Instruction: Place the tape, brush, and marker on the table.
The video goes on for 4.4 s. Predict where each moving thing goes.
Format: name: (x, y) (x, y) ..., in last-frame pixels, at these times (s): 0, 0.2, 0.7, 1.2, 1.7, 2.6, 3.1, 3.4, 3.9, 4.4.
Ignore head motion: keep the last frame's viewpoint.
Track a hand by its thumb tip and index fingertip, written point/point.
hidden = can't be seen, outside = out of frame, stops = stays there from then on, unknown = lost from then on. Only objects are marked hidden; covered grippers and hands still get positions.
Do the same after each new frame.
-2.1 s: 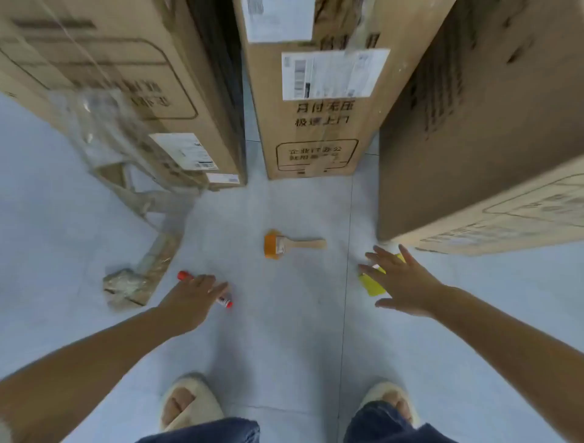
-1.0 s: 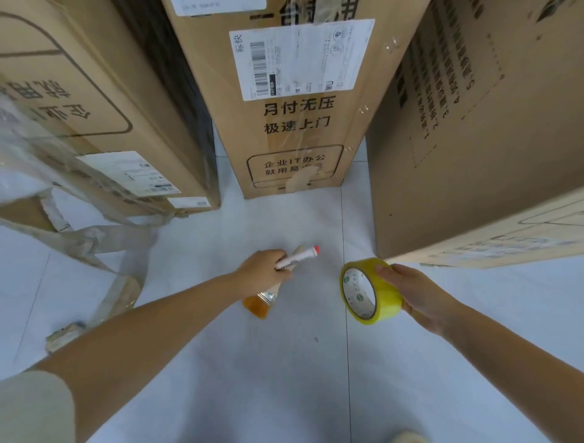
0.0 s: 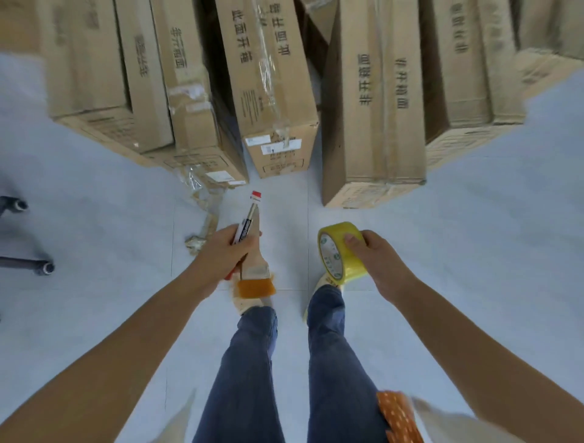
yellow tape roll: (341, 252) (371, 285) outside outside hidden hidden hidden hidden hidden outside
wooden paintbrush with orange bristles: (254, 260) (242, 274) (250, 422) outside outside hidden outside hidden outside outside
red and white marker: (243, 232) (222, 245) (259, 407) outside outside hidden hidden hidden outside outside
left hand: (254, 234)/(261, 238) (240, 246)/(223, 263) (284, 402)/(257, 413) outside outside unknown
right hand: (345, 235)/(345, 243) (384, 262)/(378, 269) outside unknown

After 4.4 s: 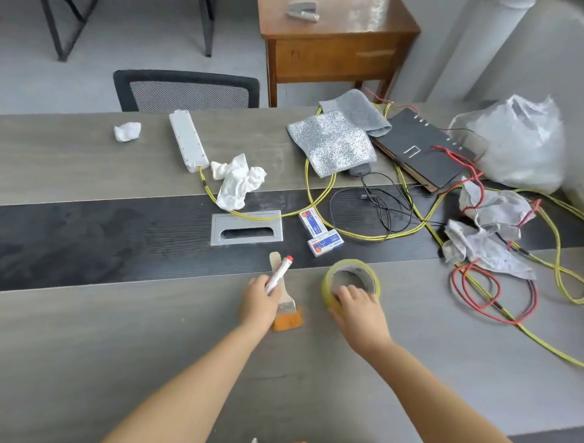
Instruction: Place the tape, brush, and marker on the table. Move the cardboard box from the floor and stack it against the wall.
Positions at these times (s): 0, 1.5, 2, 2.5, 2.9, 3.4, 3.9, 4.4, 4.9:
yellow tape roll: (350, 285) (356, 346) hidden hidden hidden hidden hidden hidden hidden
red and white marker: (276, 278) (244, 281) (244, 281) hidden hidden hidden hidden hidden hidden
left hand: (273, 287)/(274, 293) outside unknown
right hand: (331, 327)/(339, 314) (330, 417)/(314, 401) outside unknown

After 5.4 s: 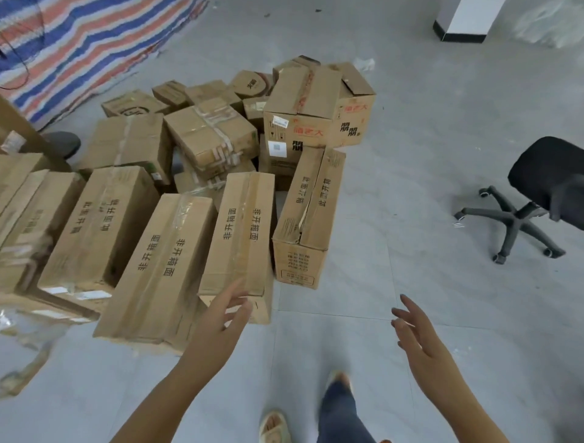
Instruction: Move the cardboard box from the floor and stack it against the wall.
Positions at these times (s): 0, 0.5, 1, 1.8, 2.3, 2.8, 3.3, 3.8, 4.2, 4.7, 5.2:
long cardboard box with split top seam: (309, 210) (309, 210) (310, 214) (320, 210) (326, 205) (333, 125) (280, 168) outside hidden hidden hidden
left hand: (247, 303)/(249, 281) (287, 221)/(290, 218) (286, 232)/(279, 232) (310, 236)/(306, 231) (307, 204)/(305, 203) (324, 151)/(309, 150) (371, 326)/(336, 310) unknown
right hand: (397, 320)/(397, 294) (347, 223)/(346, 220) (323, 241)/(327, 242) (351, 228)/(353, 225) (363, 192)/(358, 189) (413, 123)/(403, 117) (484, 188)/(449, 166) unknown

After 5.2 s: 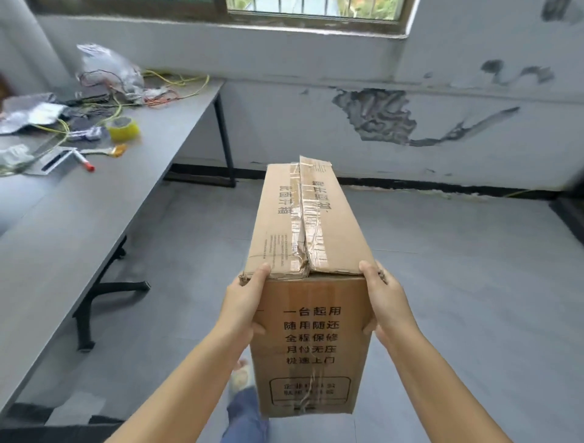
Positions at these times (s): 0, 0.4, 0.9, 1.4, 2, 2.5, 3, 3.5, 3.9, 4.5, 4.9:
long cardboard box with split top seam: (308, 274) (284, 203) (275, 165) (266, 179) (269, 175) (266, 172) (264, 177) (264, 177) (264, 177) hidden hidden
left hand: (267, 263)/(269, 270) (242, 155)/(242, 159) (249, 115)/(248, 120) (245, 165)/(243, 166) (244, 184)/(244, 191) (238, 182)/(233, 187) (225, 111)/(226, 117) (225, 86)/(236, 91) (273, 105)/(296, 122) (383, 400)/(409, 430) outside
right hand: (364, 261)/(358, 256) (310, 159)/(306, 159) (297, 117)/(295, 117) (279, 163)/(284, 164) (276, 188)/(276, 181) (276, 182)/(285, 183) (288, 127)/(294, 125) (282, 107)/(306, 124) (275, 185)/(311, 209) outside unknown

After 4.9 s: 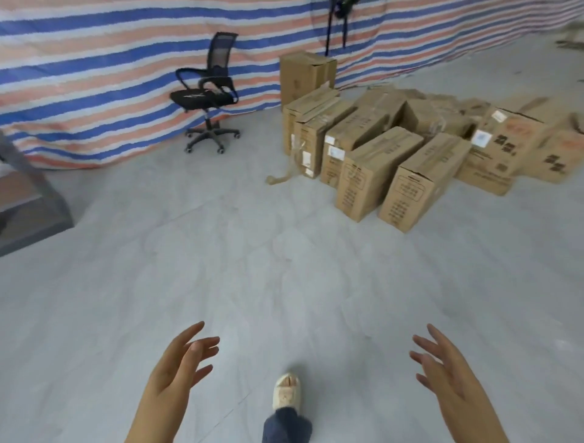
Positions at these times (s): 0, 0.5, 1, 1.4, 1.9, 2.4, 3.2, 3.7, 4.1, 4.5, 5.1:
long cardboard box with taped top seam: (424, 180) (424, 180) (424, 180) (424, 180) (424, 180) (421, 182) (449, 143) (480, 97) (458, 68) (392, 80) (279, 185)
left hand: (195, 342)/(209, 324) (317, 163)/(324, 157) (388, 127)/(393, 124) (404, 106)/(403, 110) (411, 139)/(410, 141) (407, 168)/(404, 172) (436, 112)/(434, 116) (459, 73)/(457, 78) (454, 59)/(451, 62) (401, 76)/(395, 81) (280, 190)/(276, 197)
right hand: (440, 370)/(428, 324) (455, 192)/(456, 196) (491, 143)/(494, 131) (476, 134)/(480, 130) (451, 159)/(452, 163) (428, 176)/(430, 184) (476, 119)/(478, 116) (509, 74)/(512, 69) (509, 54)/(509, 49) (442, 62)/(436, 59) (306, 147)/(298, 143)

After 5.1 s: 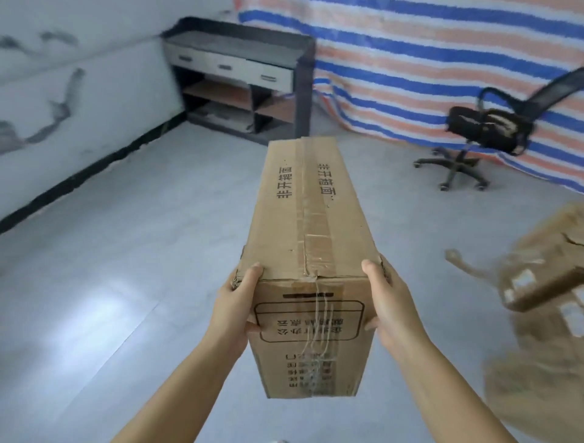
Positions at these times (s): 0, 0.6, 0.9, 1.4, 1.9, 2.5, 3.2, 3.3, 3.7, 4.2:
long cardboard box with taped top seam: (308, 260) (103, 219) (16, 200) outside outside outside outside outside outside outside
left hand: (260, 262)/(263, 263) (57, 238)/(62, 238) outside outside outside outside outside outside outside outside
right hand: (369, 260)/(366, 248) (149, 194)/(143, 189) (59, 173)/(56, 173) outside outside outside outside outside outside outside

